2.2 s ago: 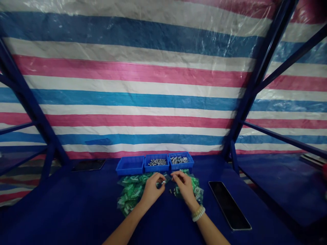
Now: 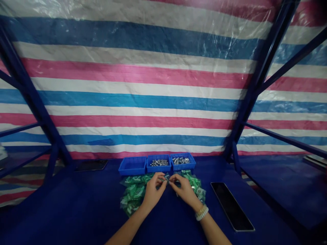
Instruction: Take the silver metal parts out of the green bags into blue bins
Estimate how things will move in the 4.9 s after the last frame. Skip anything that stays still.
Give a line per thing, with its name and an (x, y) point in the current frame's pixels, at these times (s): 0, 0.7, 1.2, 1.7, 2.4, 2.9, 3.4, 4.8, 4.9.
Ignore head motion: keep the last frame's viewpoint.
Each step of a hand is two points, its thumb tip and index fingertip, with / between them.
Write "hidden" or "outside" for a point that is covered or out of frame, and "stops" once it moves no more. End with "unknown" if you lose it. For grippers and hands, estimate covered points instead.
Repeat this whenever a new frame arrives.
small silver metal part: hidden hidden hidden hidden (168, 179) (169, 180) (164, 171) hidden hidden
left hand: (166, 182)/(166, 176) (169, 184)/(167, 181) (168, 183)/(168, 181) (160, 166)/(163, 161) (168, 182)/(166, 181) (170, 183)/(168, 179) (166, 172)/(165, 170) (170, 181)/(170, 182) (170, 181)/(170, 182)
right hand: (170, 183)/(168, 182) (171, 182)/(168, 181) (168, 182)/(167, 188) (174, 191)/(177, 189) (171, 181)/(167, 180) (171, 181)/(170, 181) (173, 180)/(169, 182) (171, 182)/(171, 183) (171, 180)/(172, 182)

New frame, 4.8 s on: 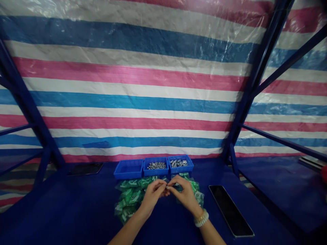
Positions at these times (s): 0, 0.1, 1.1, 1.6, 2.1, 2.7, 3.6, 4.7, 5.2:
large pile of green bags: (131, 196) (131, 196) (131, 196) (139, 195) (159, 202) (160, 205) (161, 211) stops
small pile of green bags: (193, 191) (193, 191) (193, 191) (183, 193) (173, 200) (177, 195) (178, 201) stops
small green bag: hidden hidden hidden hidden hidden hidden (167, 188) (156, 177) (134, 166)
left hand: (168, 185)/(168, 186) (168, 185)/(168, 186) (155, 161)/(157, 153) (141, 201)/(137, 186) (164, 221)/(165, 197) (157, 178)/(157, 173) (163, 184)/(162, 182) (150, 174)/(148, 172) (138, 163)/(137, 160)
right hand: (169, 186)/(169, 187) (169, 184)/(170, 186) (180, 176)/(176, 176) (180, 185)/(183, 176) (176, 201)/(171, 185) (176, 193)/(178, 190) (174, 183)/(174, 174) (171, 181)/(169, 172) (175, 175)/(172, 175)

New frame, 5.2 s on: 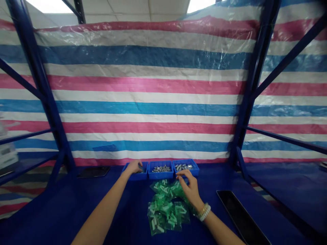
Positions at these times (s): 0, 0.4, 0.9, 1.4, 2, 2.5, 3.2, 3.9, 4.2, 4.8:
small green bag: hidden hidden hidden (165, 185) (167, 186) (168, 186) (142, 169) stops
right hand: (181, 176)/(177, 176) (183, 178)/(182, 178) (177, 186)/(178, 183) (176, 186)/(177, 179) (171, 185)/(172, 183) (178, 184)/(174, 188) (180, 174)/(178, 174) (178, 180)/(174, 180) (171, 182)/(171, 177) (175, 183)/(173, 186)

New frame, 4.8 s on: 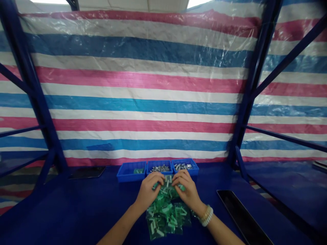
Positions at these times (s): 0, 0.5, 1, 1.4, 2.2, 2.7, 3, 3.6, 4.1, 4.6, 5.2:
small green bag: (168, 182) (169, 185) (139, 168) (139, 170) stops
small green bag: hidden hidden (157, 188) (157, 188) (155, 177) (166, 184) (168, 185) (163, 183) (128, 170) stops
left hand: (161, 182)/(163, 186) (165, 185)/(164, 188) (138, 165)/(137, 162) (140, 166)/(141, 163) (155, 178)/(148, 178) (165, 187)/(158, 177) (158, 190)/(163, 193) (158, 181)/(154, 178) (126, 171)/(129, 168) (130, 171)/(132, 172) (161, 193)/(160, 186)
right hand: (175, 183)/(172, 187) (177, 183)/(173, 183) (181, 173)/(180, 170) (180, 173)/(179, 173) (172, 180)/(171, 177) (169, 185)/(170, 181) (177, 186)/(172, 190) (176, 181)/(174, 174) (178, 176)/(177, 175) (177, 177)/(176, 177) (175, 179)/(174, 180)

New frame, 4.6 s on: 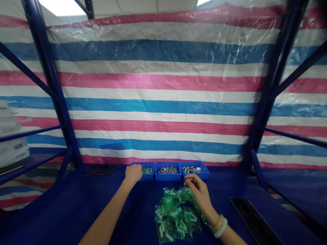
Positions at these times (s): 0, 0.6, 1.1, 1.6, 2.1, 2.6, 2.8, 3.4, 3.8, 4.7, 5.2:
small green bag: (169, 193) (170, 191) (175, 185) (179, 187) (150, 164) (143, 170) (143, 170) (143, 170) (143, 170) (143, 170) hidden
small green bag: hidden hidden hidden hidden hidden hidden (166, 198) (162, 194) (162, 183) (176, 185) (136, 166)
left hand: (139, 170)/(141, 171) (170, 194)/(169, 187) (176, 186)/(170, 184) (170, 196)/(174, 203) (148, 164)/(147, 161) (137, 167)/(142, 163) (162, 187)/(162, 184) (161, 190)/(165, 186) (161, 181)/(162, 180) (167, 192)/(171, 196) (133, 165)/(133, 162)
right hand: (187, 179)/(185, 179) (185, 181)/(183, 182) (178, 188)/(179, 187) (190, 191)/(183, 196) (186, 182)/(184, 178) (185, 181)/(183, 180) (185, 181)/(183, 181) (184, 182)/(182, 181) (183, 181)/(182, 182) (187, 191)/(181, 193) (185, 182)/(182, 179)

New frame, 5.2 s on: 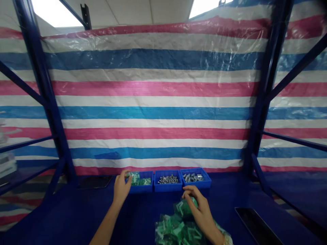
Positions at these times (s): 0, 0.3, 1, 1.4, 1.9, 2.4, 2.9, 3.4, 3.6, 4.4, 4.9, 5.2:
small green bag: hidden hidden (180, 202) (178, 201) (180, 196) (176, 200) (137, 181) (139, 181) (140, 182) (140, 182) (140, 182) hidden
small green bag: hidden hidden hidden hidden hidden hidden (187, 208) (188, 201) (188, 199) (180, 200) (179, 201) (148, 175)
left hand: (131, 175)/(131, 172) (130, 179)/(133, 174) (174, 205)/(173, 202) (173, 193)/(170, 189) (170, 204)/(173, 211) (173, 196)/(168, 194) (131, 179)/(134, 175) (146, 183)/(152, 180) (162, 195)/(169, 195) (173, 204)/(177, 206) (172, 201)/(171, 201) (145, 173)/(143, 171)
right hand: (187, 194)/(184, 190) (187, 191)/(184, 191) (186, 206)/(182, 196) (178, 203)/(180, 198) (191, 201)/(185, 207) (184, 197)/(183, 189) (184, 195)/(183, 194) (193, 196)/(194, 193) (190, 200)/(193, 196) (187, 201)/(185, 206) (188, 203)/(184, 197) (188, 199)/(184, 193)

